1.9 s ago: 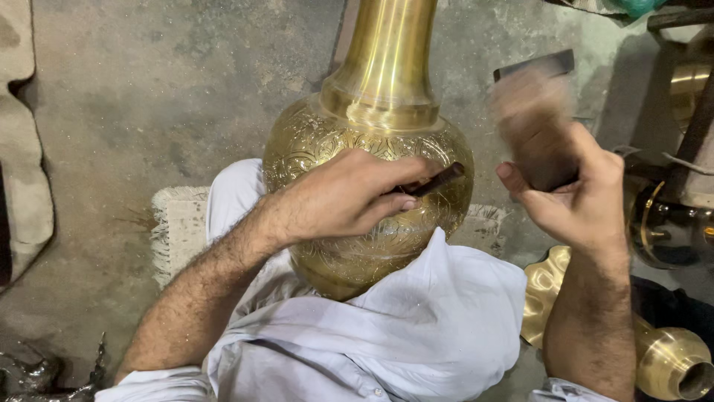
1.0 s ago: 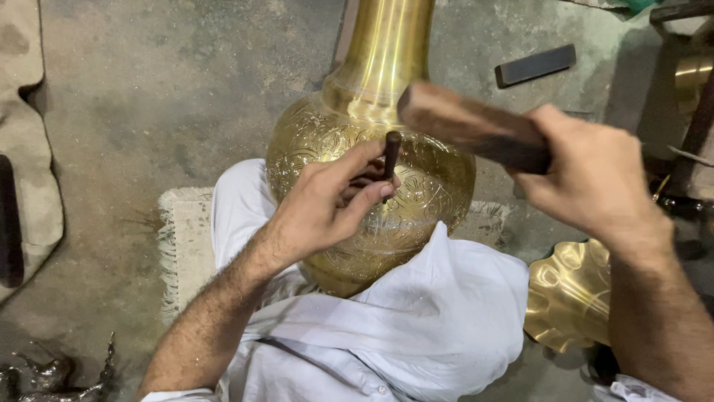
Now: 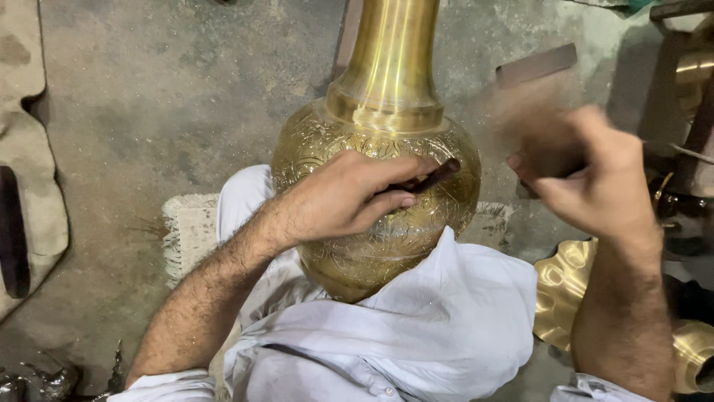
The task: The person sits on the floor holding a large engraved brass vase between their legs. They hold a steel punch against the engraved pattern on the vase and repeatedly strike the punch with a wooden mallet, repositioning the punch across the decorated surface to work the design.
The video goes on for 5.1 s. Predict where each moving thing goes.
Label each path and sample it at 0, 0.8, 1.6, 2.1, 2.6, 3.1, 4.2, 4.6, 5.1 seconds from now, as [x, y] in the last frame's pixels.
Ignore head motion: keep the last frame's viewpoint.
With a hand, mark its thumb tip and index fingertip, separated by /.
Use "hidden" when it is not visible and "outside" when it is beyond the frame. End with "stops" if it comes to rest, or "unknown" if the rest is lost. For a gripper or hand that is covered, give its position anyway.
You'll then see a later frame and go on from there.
steel punch: [430, 180] [433, 192] [403, 171] [392, 176] [388, 182] [377, 186] [430, 158] [443, 163] [445, 174]
wooden mallet: [547, 140] [633, 162] [522, 110] [572, 72] [473, 127] [473, 124] [582, 124] [547, 155] [626, 146]
left hand: [412, 203]/[434, 172] [413, 215]/[440, 183] [394, 195]/[400, 159] [389, 196]/[386, 165] [389, 204]/[385, 179] [381, 201]/[377, 188] [422, 181]/[440, 144] [424, 189]/[444, 158] [425, 195]/[457, 164]
right hand: [536, 164]/[550, 129] [536, 180]/[553, 169] [544, 142]/[541, 94] [516, 120]/[537, 77] [548, 142]/[527, 99] [531, 125]/[529, 104] [549, 162]/[554, 124] [540, 183]/[546, 153] [531, 180]/[544, 173]

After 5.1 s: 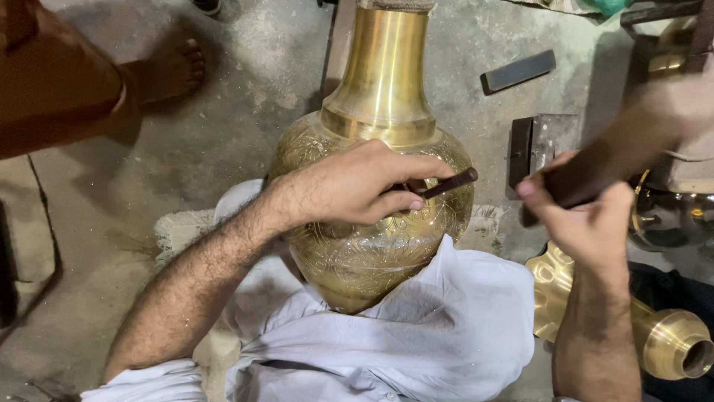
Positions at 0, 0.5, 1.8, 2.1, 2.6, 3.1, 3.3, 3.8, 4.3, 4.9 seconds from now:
steel punch: [444, 186] [445, 195] [398, 185] [329, 167] [230, 218] [242, 209] [302, 206] [322, 195] [406, 181] [402, 194]
wooden mallet: [611, 154] [533, 185] [511, 152] [543, 135] [534, 221] [545, 229] [535, 228] [510, 215] [497, 211] [498, 197]
left hand: [425, 208]/[454, 177] [421, 216]/[454, 186] [388, 210]/[398, 178] [341, 188]/[339, 164] [246, 206]/[232, 191] [258, 220]/[251, 192] [314, 228]/[311, 198] [336, 220]/[328, 190] [399, 208]/[396, 166] [396, 220]/[399, 183]
right hand: [524, 188]/[536, 181] [526, 203]/[538, 175] [526, 171]/[525, 149] [517, 182]/[532, 144] [486, 246]/[504, 241] [495, 250]/[511, 245] [492, 251]/[509, 243] [481, 245]/[499, 223] [477, 243]/[501, 233] [492, 231]/[521, 223]

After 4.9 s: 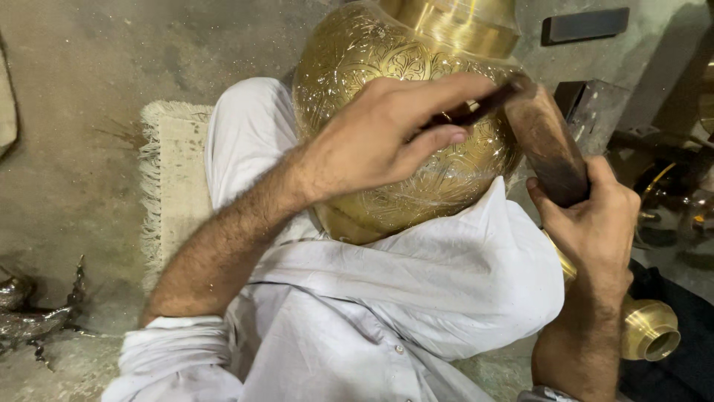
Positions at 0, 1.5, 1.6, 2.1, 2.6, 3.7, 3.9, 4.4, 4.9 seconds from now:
steel punch: [489, 105] [331, 86] [335, 96] [305, 82] [163, 146] [373, 105] [376, 106] [365, 122] [375, 124]
wooden mallet: [551, 151] [585, 150] [624, 150] [642, 158] [653, 167] [635, 144] [634, 125] [561, 75] [416, 55]
left hand: [467, 139]/[493, 88] [345, 119]/[332, 93] [349, 126]/[338, 101] [319, 106]/[310, 69] [156, 110]/[116, 99] [386, 133]/[378, 106] [389, 133]/[382, 96] [387, 140]/[375, 118] [386, 142]/[374, 125]
right hand: [533, 187]/[567, 185] [529, 199]/[548, 188] [532, 196]/[543, 189] [540, 195]/[547, 199] [546, 199]/[561, 201] [555, 184]/[596, 170] [568, 164]/[622, 144] [622, 107]/[644, 50] [535, 43]/outside

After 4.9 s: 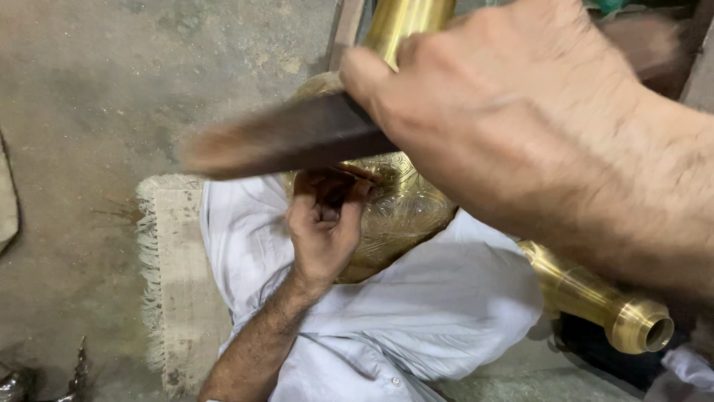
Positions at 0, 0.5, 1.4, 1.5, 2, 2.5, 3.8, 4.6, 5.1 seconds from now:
steel punch: [349, 173] [350, 167] [437, 179] [432, 183] [405, 163] hidden [376, 163] [417, 170] [420, 160]
wooden mallet: [368, 123] [363, 113] [609, 158] [530, 183] [532, 100] [406, 148] [444, 110] [625, 121] [505, 169]
left hand: [361, 187]/[348, 175] [360, 186]/[347, 176] [416, 194]/[450, 173] [415, 187]/[445, 180] [392, 186]/[403, 161] [367, 199]/[363, 187] [377, 185]/[376, 175] [405, 186]/[431, 152] [411, 174]/[439, 156]
right hand: [454, 105]/[425, 62] [450, 102]/[409, 54] [522, 175]/[545, 154] [531, 184]/[547, 157] [532, 148]/[542, 114] [509, 126]/[481, 87] [505, 116]/[494, 74] [532, 178]/[557, 152] [501, 199]/[515, 167]

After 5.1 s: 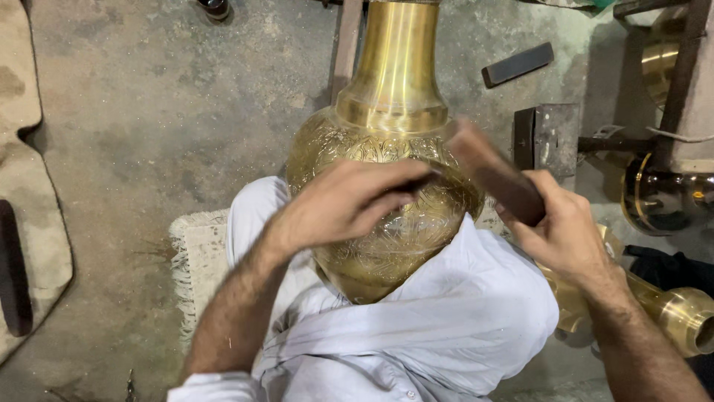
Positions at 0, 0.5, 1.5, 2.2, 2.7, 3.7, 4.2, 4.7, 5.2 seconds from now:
steel punch: [415, 184] [361, 195] hidden hidden hidden hidden [380, 189] [395, 184] [306, 188]
wooden mallet: [504, 181] [488, 126] [464, 185] [421, 231] [488, 169] [475, 129] [432, 131] [475, 144] [501, 233]
left hand: [408, 198]/[432, 179] [371, 209]/[368, 196] [380, 242]/[361, 220] [386, 242]/[366, 219] [368, 232]/[351, 215] [369, 218]/[363, 203] [377, 212]/[372, 191] [390, 210]/[394, 186] [319, 204]/[310, 173]
right hand: [505, 210]/[514, 178] [538, 156]/[532, 104] [406, 200]/[416, 169] [417, 227]/[421, 197] [458, 191]/[445, 155] [448, 153]/[445, 114] [502, 130]/[486, 98] [522, 171]/[514, 122] [479, 283]/[485, 281]

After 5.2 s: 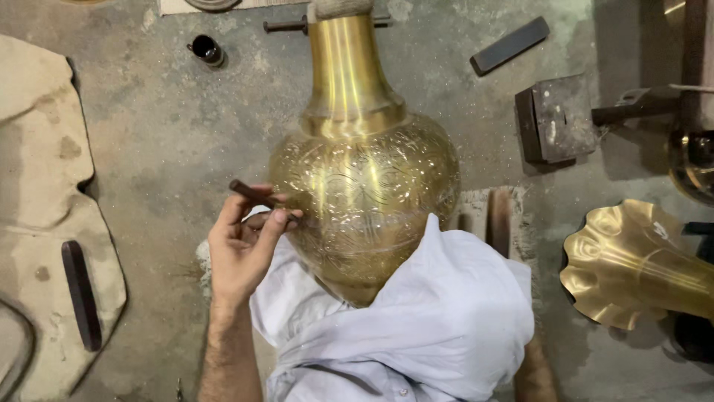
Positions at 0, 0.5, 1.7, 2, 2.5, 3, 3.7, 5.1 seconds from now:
steel punch: [264, 200] [429, 162] [423, 167] [401, 176] [399, 178] [406, 184] [437, 173] [450, 216]
wooden mallet: [500, 223] [475, 194] [554, 98] [502, 133] [505, 122] [494, 141] [549, 113] [525, 224]
left hand: [278, 213]/[268, 186] [422, 189]/[428, 160] [419, 193]/[423, 157] [406, 195]/[398, 168] [402, 198]/[393, 169] [406, 204]/[406, 177] [430, 197]/[436, 167] [432, 224]/[448, 213]
right hand: [479, 278]/[490, 276] [468, 228]/[487, 207] [524, 153]/[545, 128] [543, 142]/[537, 117] [534, 132]/[530, 101] [536, 159]/[530, 124] [502, 170]/[512, 157] [492, 210]/[509, 200]

